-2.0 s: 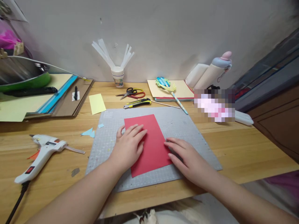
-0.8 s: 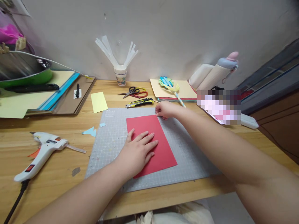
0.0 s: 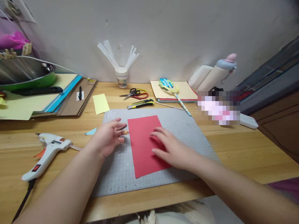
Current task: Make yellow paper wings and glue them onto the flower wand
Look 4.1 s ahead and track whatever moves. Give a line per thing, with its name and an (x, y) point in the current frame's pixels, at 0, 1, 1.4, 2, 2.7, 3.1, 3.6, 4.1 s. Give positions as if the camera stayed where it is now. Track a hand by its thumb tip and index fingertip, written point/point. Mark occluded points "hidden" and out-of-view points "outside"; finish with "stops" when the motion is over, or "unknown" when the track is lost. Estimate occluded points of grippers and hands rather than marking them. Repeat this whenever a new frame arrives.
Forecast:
red paper sheet: (148, 145) (154, 139) (154, 138) (152, 149) (163, 146) (161, 154) (161, 165) (158, 169)
left hand: (124, 125)/(122, 119) (150, 138)/(142, 146) (152, 137)/(149, 143) (152, 140)/(148, 140) (116, 120)/(112, 113) (146, 158)/(164, 158) (133, 182)/(148, 168) (129, 184)/(142, 170)
right hand: (154, 146)/(150, 134) (139, 163)/(151, 129) (152, 145)/(149, 131) (155, 147)/(153, 129) (207, 159)/(182, 150) (197, 190)/(174, 183) (214, 206)/(200, 191) (185, 174)/(176, 165)

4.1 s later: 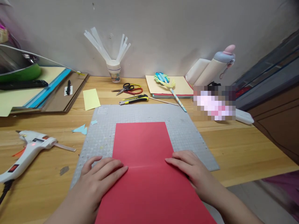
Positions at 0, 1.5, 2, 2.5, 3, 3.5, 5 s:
red paper sheet: (147, 168) (141, 138) (141, 141) (141, 141) (140, 142) (140, 143) (139, 157)
left hand: (115, 185)/(130, 169) (131, 174)/(140, 162) (164, 175)/(163, 157) (123, 175)/(126, 165) (111, 174)/(109, 175) (101, 154)/(103, 141) (133, 141)/(136, 133)
right hand: (176, 173)/(167, 163) (159, 172)/(149, 158) (180, 164)/(171, 154) (182, 164)/(172, 155) (182, 163)/(174, 158) (169, 167)/(165, 150) (169, 122)/(170, 113)

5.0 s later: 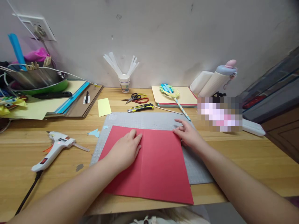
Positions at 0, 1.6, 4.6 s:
red paper sheet: (144, 161) (150, 148) (135, 150)
left hand: (139, 145)/(142, 138) (138, 139)/(138, 128) (136, 144)/(135, 131)

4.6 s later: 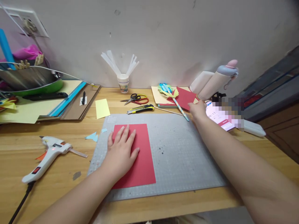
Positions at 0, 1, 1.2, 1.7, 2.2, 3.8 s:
red paper sheet: (136, 154) (142, 157) (155, 164) (157, 166) (152, 158) (158, 151)
left hand: (137, 148)/(136, 134) (135, 191)/(142, 173) (134, 184)/(141, 177) (136, 192)/(143, 185) (125, 183)/(128, 169) unknown

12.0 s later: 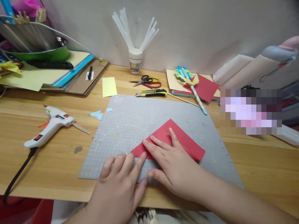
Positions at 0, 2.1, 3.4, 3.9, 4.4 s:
red paper sheet: (169, 142) (172, 144) (173, 139) (166, 148) (163, 156)

